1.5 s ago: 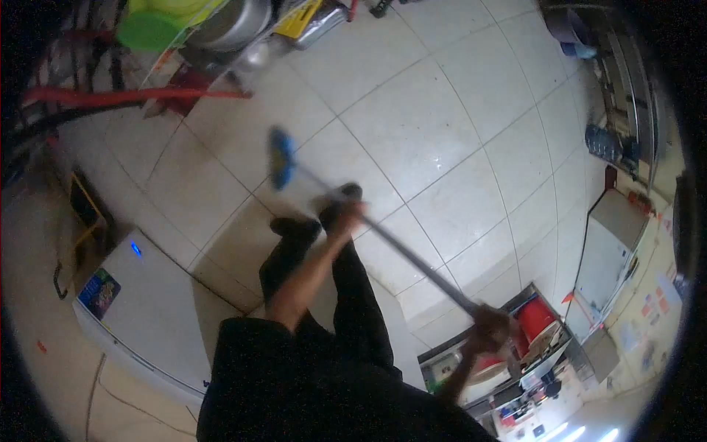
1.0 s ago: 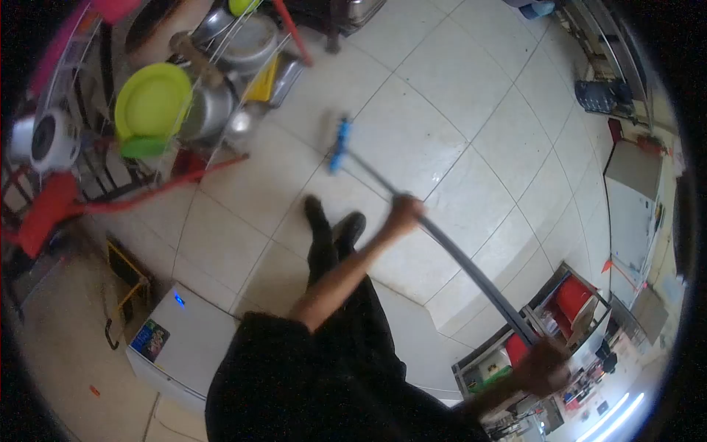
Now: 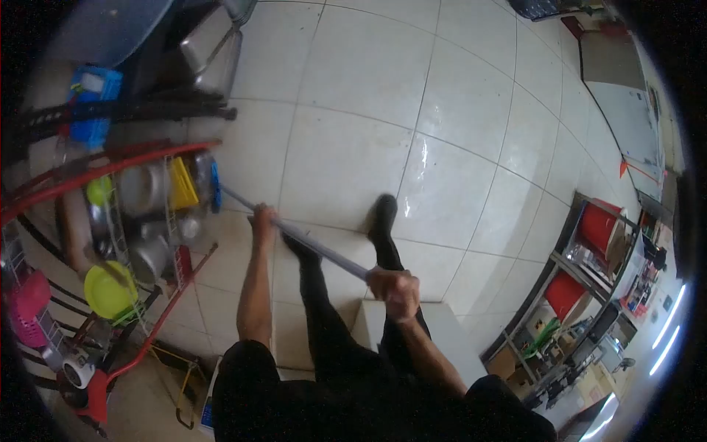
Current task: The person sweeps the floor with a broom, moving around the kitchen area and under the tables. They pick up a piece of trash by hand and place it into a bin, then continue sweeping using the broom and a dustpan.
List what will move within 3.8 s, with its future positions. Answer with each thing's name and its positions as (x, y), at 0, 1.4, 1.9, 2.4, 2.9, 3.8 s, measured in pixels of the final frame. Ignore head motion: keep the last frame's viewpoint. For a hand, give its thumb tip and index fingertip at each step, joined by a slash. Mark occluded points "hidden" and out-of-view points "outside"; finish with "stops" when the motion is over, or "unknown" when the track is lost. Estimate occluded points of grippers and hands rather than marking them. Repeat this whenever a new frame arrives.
broom with blue head: (296, 234) (581, 231) (450, 232) (506, 332) (383, 316) (334, 375)
left hand: (281, 211)/(280, 211) (570, 229)/(564, 226) (405, 226)/(410, 217) (489, 299)/(487, 295) (352, 284)/(357, 276) (322, 327)/(321, 324)
right hand: (428, 287)/(408, 291) (636, 351)/(630, 342) (543, 300)/(531, 297) outside (467, 398)/(451, 401) outside

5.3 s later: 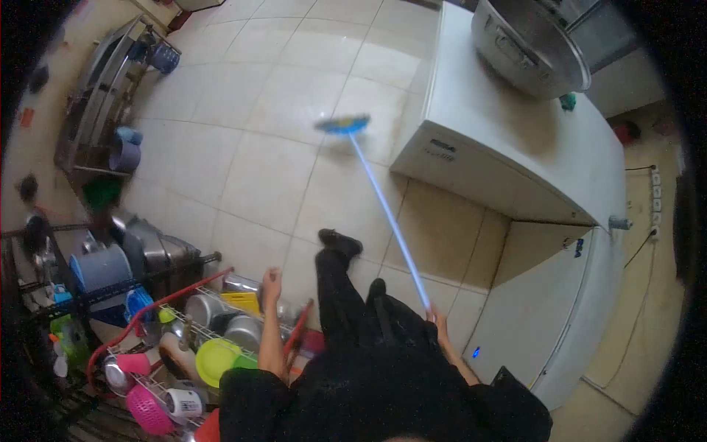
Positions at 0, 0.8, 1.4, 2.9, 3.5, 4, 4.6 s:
broom with blue head: (382, 201) (345, 88) (320, 35) (221, 85) (195, 55) (179, 43) (152, 66)
left hand: (282, 271)/(280, 266) (295, 246)/(297, 254) (234, 76)/(235, 81) (142, 180)/(144, 184) (111, 120)/(112, 124) (106, 130)/(107, 134) (91, 158)/(93, 161)
right hand: (427, 302)/(429, 294) (392, 144)/(394, 141) (357, 66)/(358, 62) (219, 117)/(224, 121) (182, 88)/(187, 90) (175, 66)/(179, 64) (140, 90)/(144, 88)

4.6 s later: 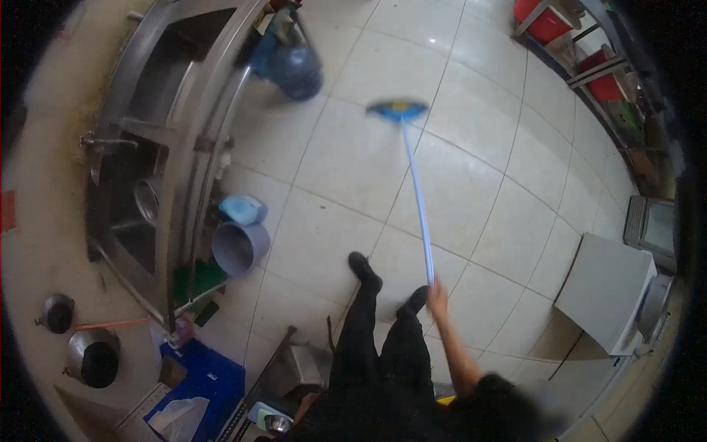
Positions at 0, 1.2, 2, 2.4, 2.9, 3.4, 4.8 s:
broom with blue head: (418, 186) (470, 189) hidden hidden hidden hidden (666, 184)
left hand: (317, 389)/(318, 389) (293, 330)/(293, 334) (526, 125)/(516, 129) (592, 81)/(586, 81) (656, 118)/(655, 119) (671, 177)/(673, 179) (657, 184)/(658, 185)
right hand: (433, 277)/(436, 269) (466, 306)/(467, 303) unknown

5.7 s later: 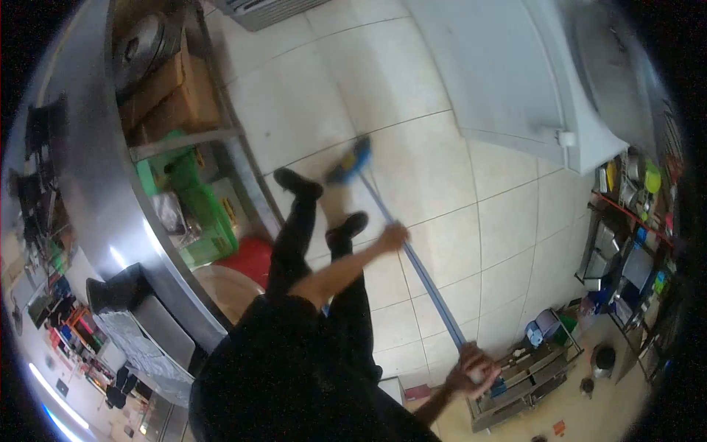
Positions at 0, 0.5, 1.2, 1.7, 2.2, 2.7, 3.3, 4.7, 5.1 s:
broom with blue head: (409, 252) (398, 123) (501, 119) outside (501, 26) (493, 169) (493, 237) (436, 259) (488, 362)
left hand: (398, 237)/(400, 234) (376, 108)/(376, 103) (474, 127)/(471, 123) outside (488, 60)/(485, 60) (460, 176)/(465, 173) (460, 229)/(462, 221) (414, 244)/(414, 242) (468, 348)/(468, 341)
right hand: (484, 362)/(470, 362) (494, 245)/(476, 249) (618, 297)/(613, 282) (465, 3)/outside (670, 175)/(645, 131) (549, 301)/(537, 291) (520, 358)/(514, 350) (465, 354)/(455, 351) outside/(485, 441)

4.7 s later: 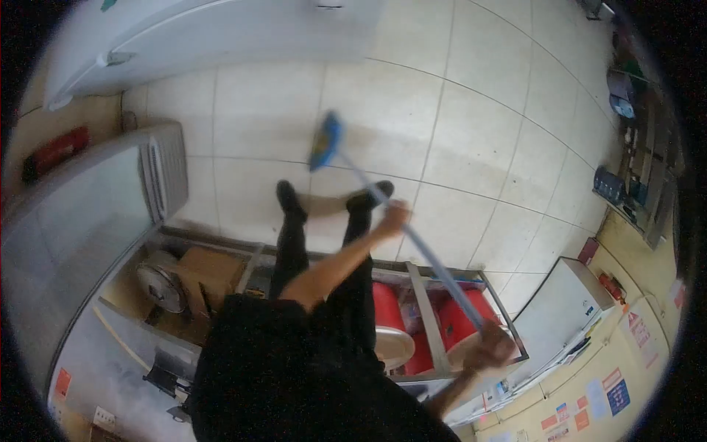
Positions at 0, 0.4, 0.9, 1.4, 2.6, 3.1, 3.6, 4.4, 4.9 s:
broom with blue head: (407, 229) (554, 276) (564, 213) (591, 185) (599, 195) (617, 283) (587, 271) (590, 273) (601, 323)
left hand: (399, 214)/(397, 214) (535, 259)/(529, 252) (530, 207)/(532, 203) (559, 171)/(558, 165) (565, 161)/(566, 161) (601, 284)/(602, 280) (572, 256)/(572, 255) (577, 247)/(577, 245) (586, 321)/(587, 315)
right hand: (483, 320)/(476, 317) (587, 400)/(579, 386) (626, 287)/(619, 287) (633, 278)/(625, 274) (624, 259)/(623, 256) (634, 334)/(632, 331) (591, 317)/(589, 315) (588, 319)/(589, 315) (610, 358)/(609, 356)

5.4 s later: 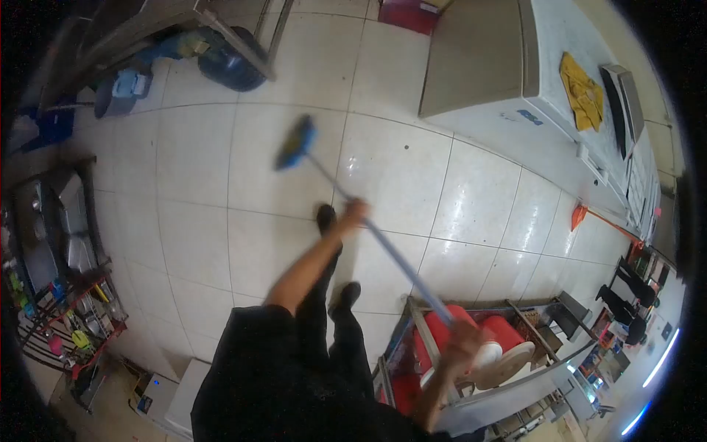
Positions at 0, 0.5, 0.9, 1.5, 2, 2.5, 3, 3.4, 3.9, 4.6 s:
broom with blue head: (373, 230) (462, 268) (485, 252) (522, 240) (583, 272) (485, 242) (580, 294) (542, 324) (371, 346) (332, 299)
left hand: (365, 216)/(368, 210) (446, 263)/(437, 255) (453, 244)/(452, 242) (476, 223)/(477, 218) (561, 267)/(563, 262) (443, 230)/(444, 224) (553, 277)/(550, 275) (503, 298)/(503, 295) (345, 307)/(348, 306) (275, 286)/(288, 292)
right hand: (451, 330)/(446, 338) (562, 385)/(548, 387) (571, 316)/(562, 314) (578, 288)/(573, 293) (622, 332)/(617, 333) (562, 288)/(562, 292) (620, 347)/(609, 352) (572, 410)/(564, 409) outside (229, 314)/(240, 315)

